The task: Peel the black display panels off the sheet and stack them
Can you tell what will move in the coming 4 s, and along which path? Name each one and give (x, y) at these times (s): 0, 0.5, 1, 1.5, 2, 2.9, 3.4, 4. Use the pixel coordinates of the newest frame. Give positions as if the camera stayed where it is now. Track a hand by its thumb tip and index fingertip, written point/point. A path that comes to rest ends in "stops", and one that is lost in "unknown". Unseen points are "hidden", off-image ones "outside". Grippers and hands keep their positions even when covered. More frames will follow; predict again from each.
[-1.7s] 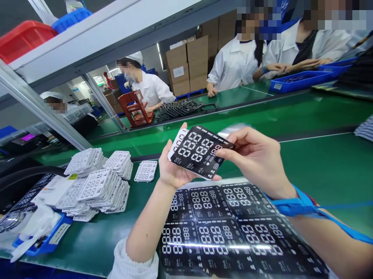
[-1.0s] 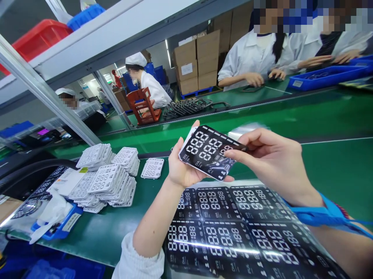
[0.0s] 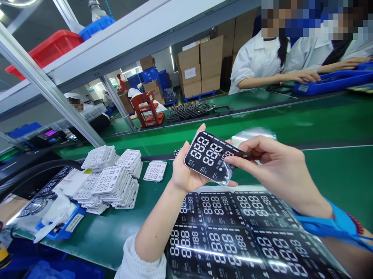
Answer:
black display panel: (213, 157) (214, 158) (216, 159) (223, 161) (224, 164) (182, 148) (188, 152) (196, 166)
white plastic plate: (209, 159) (210, 159) (214, 161) (220, 162) (222, 166) (182, 150) hidden hidden
stack of black-faced display plates: hidden hidden (192, 158) (192, 158) (192, 158) (192, 158) (184, 166) (187, 162)
left hand: (190, 139)/(205, 128) (190, 140)/(205, 126) (212, 148)/(211, 137) (219, 151)/(224, 145) (224, 151)/(227, 147) (177, 148)/(171, 138) (189, 154)/(182, 154) (195, 176)/(182, 146)
right hand: (226, 157)/(239, 159) (226, 157)/(238, 159) (217, 176)/(230, 171) (214, 170)/(225, 185) (213, 177)/(227, 183) (247, 151)/(248, 148) (197, 149)/(197, 158) (194, 171)/(204, 143)

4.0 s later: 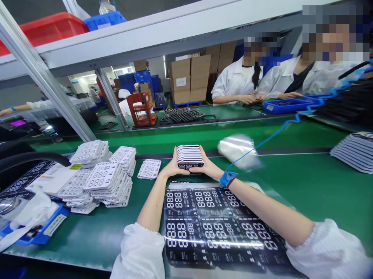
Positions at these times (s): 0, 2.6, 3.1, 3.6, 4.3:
stack of black-faced display plates: (190, 157) (344, 152) stops
left hand: (190, 173)/(178, 146) outside/(347, 278) (227, 269)/(240, 237) (230, 223)/(223, 191) (233, 228)/(217, 185)
right hand: (189, 169)/(197, 145) (311, 220)/(325, 229) unknown

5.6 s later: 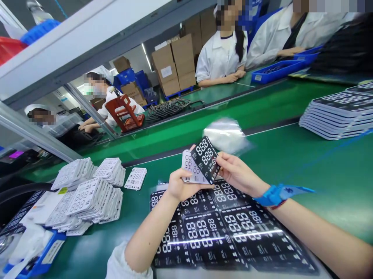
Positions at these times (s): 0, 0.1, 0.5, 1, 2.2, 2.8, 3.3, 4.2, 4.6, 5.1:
black display panel: (206, 159) (206, 159) (205, 168) (204, 170) hidden (169, 162) stops
white plastic plate: (194, 167) (195, 168) (197, 172) (198, 172) (204, 180) (169, 164) hidden hidden hidden hidden
black display panel: hidden hidden hidden hidden hidden hidden hidden (208, 173) (210, 170) (214, 156)
white plastic plate: (136, 178) (136, 178) (136, 178) (136, 178) (136, 178) (136, 178) (136, 178) (132, 181) (141, 171) (199, 165)
left hand: (192, 173)/(204, 157) (190, 169)/(205, 155) (180, 154)/(212, 159) (181, 154)/(205, 151) (211, 171)/(213, 169) (167, 152)/(172, 151) (192, 202)/(181, 179) (150, 175)/(145, 167) (150, 168)/(138, 159) (182, 155)/(205, 149)
right hand: (216, 158)/(219, 163) (216, 159)/(220, 163) (215, 165)/(227, 161) (213, 168)/(225, 164) (205, 199)/(213, 204) (238, 139)/(241, 147) (217, 140)/(216, 136) (219, 164)/(226, 170) (222, 163)/(224, 165) (225, 157)/(226, 157)

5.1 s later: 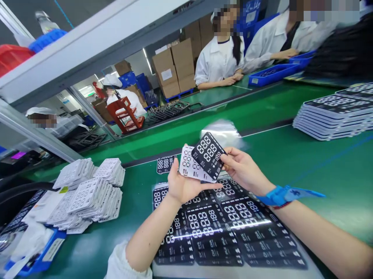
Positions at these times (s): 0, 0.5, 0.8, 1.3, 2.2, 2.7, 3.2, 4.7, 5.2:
sheet of black display panels: (217, 219) (217, 219) (217, 219) (217, 219) (217, 219) (217, 219) (217, 219) (211, 216) (202, 216)
black display panel: (209, 156) (204, 168) (204, 168) (205, 170) (193, 168) (187, 167) (167, 163) stops
white plastic plate: (196, 164) (196, 170) (197, 169) (195, 170) (193, 180) (176, 170) (166, 166) hidden hidden
black display panel: hidden hidden hidden hidden hidden hidden hidden (223, 180) (213, 174)
clear backing film: hidden hidden hidden hidden hidden (219, 156) (222, 144) hidden hidden
left hand: (180, 155)/(201, 150) (183, 156)/(198, 151) (182, 157)/(195, 149) (183, 158)/(196, 150) (211, 174)/(210, 167) (180, 158)/(184, 149) (166, 160)/(157, 153) (222, 205)/(213, 178) (197, 204)/(183, 170)
right hand: (219, 156)/(222, 157) (214, 165)/(225, 164) (214, 165)/(226, 165) (213, 168)/(224, 166) (204, 200)/(212, 201) (219, 161)/(221, 166) (230, 147)/(234, 153) (222, 182)/(220, 175) unknown

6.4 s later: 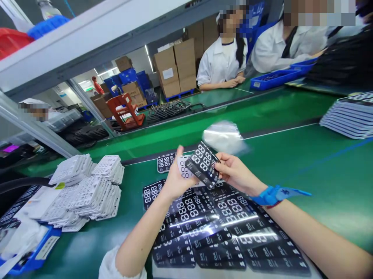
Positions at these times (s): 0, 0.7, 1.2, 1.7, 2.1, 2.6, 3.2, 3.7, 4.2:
black display panel: (203, 164) (202, 165) (202, 172) (202, 172) (202, 173) (202, 174) (201, 174) (203, 176) (206, 174)
white plastic plate: (188, 167) (194, 176) (195, 174) (194, 174) (196, 175) (197, 175) (197, 175) (199, 176) (203, 173)
left hand: (203, 180)/(185, 149) (180, 157)/(205, 159) (180, 155)/(205, 156) (179, 156)/(204, 155) (180, 157)/(203, 154) (180, 157)/(202, 154) (182, 157)/(203, 154) (201, 180)/(204, 158) (202, 168)/(211, 168)
right hand: (215, 166)/(217, 164) (210, 165)/(224, 164) (208, 172)/(222, 169) (208, 173)/(222, 169) (206, 174)/(220, 171) (205, 175)/(219, 172) (205, 175)/(218, 173) (205, 175)/(219, 172) (202, 195)/(207, 199)

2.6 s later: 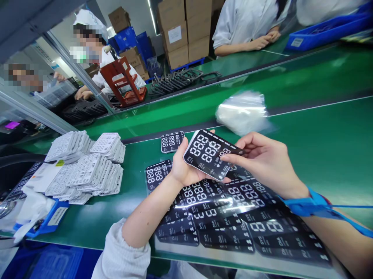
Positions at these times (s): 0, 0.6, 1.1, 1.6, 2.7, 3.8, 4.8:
black display panel: (212, 155) (211, 156) (211, 157) (216, 155) (211, 169) (171, 140) (172, 143)
white plastic plate: (207, 157) (208, 157) (210, 158) (217, 155) (211, 164) (171, 144) hidden
left hand: (187, 135)/(214, 132) (189, 135)/(216, 132) (213, 163)/(216, 137) (215, 149)/(224, 149) (221, 147)/(221, 147) (172, 149)/(163, 135) (209, 204)/(200, 162)
right hand: (220, 157)/(237, 154) (219, 157)/(235, 155) (218, 157)/(234, 153) (215, 182)/(218, 184) (209, 168)/(223, 174) (266, 109)/(259, 98) (212, 179)/(204, 162)

